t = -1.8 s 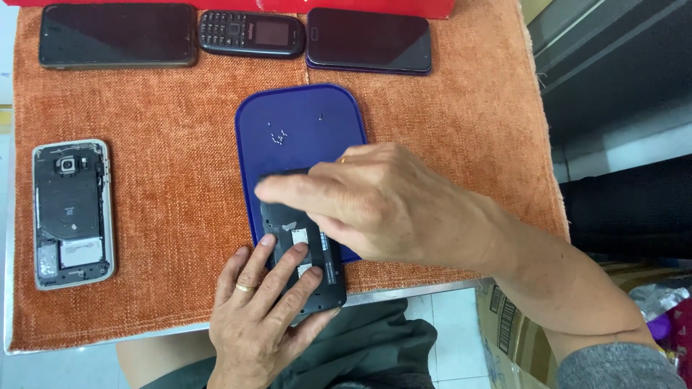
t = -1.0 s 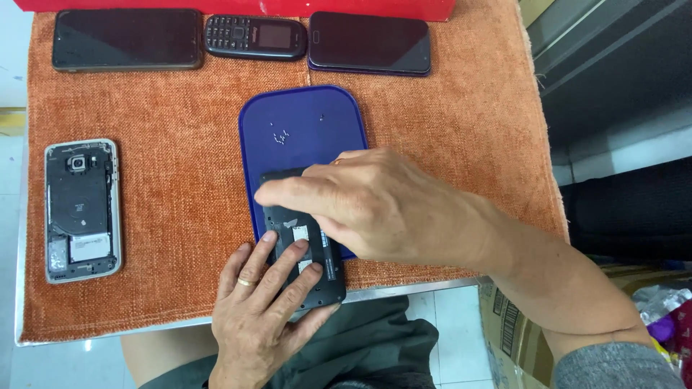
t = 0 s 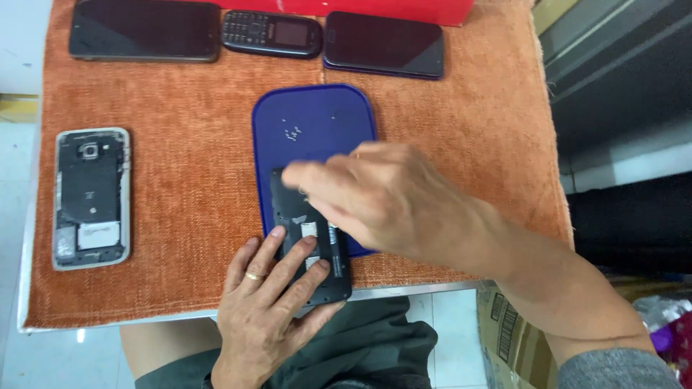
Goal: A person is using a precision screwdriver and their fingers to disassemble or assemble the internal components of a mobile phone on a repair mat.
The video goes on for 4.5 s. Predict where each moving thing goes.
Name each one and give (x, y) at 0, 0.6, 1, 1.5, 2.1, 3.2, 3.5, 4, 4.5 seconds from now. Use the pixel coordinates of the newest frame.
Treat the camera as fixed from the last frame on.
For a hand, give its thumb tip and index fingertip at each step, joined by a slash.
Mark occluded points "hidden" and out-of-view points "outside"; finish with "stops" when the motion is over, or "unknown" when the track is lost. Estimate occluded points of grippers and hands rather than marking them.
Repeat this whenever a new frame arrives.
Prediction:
right hand: (307, 189)/(292, 179) (306, 181)/(289, 181) (313, 180)/(291, 171) (312, 183)/(292, 178) (305, 187)/(291, 174) (324, 183)/(288, 181) (320, 181)/(304, 178) (314, 185)/(296, 172) (321, 185)/(285, 196)

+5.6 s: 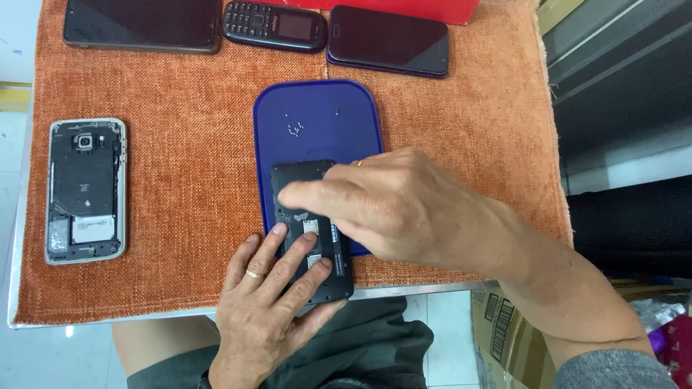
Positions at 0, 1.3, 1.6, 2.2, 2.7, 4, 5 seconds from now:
left hand: (347, 299)/(327, 261) (346, 297)/(327, 261) (346, 298)/(327, 261) (346, 301)/(327, 262) (346, 298)/(326, 262) (341, 296)/(323, 262) (355, 186)/(345, 135)
right hand: (325, 185)/(292, 193) (332, 184)/(295, 189) (320, 181)/(293, 177) (316, 177)/(294, 172) (320, 178)/(288, 169) (393, 59)/(394, 9) (391, 51)/(395, 12)

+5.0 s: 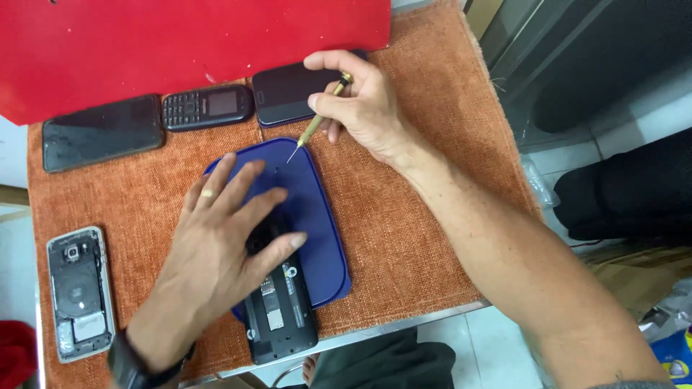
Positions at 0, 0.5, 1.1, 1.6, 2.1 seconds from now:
left hand: (300, 242)/(285, 193) (320, 258)/(296, 231) (313, 253)/(284, 237) (318, 244)/(292, 217) (307, 248)/(285, 223)

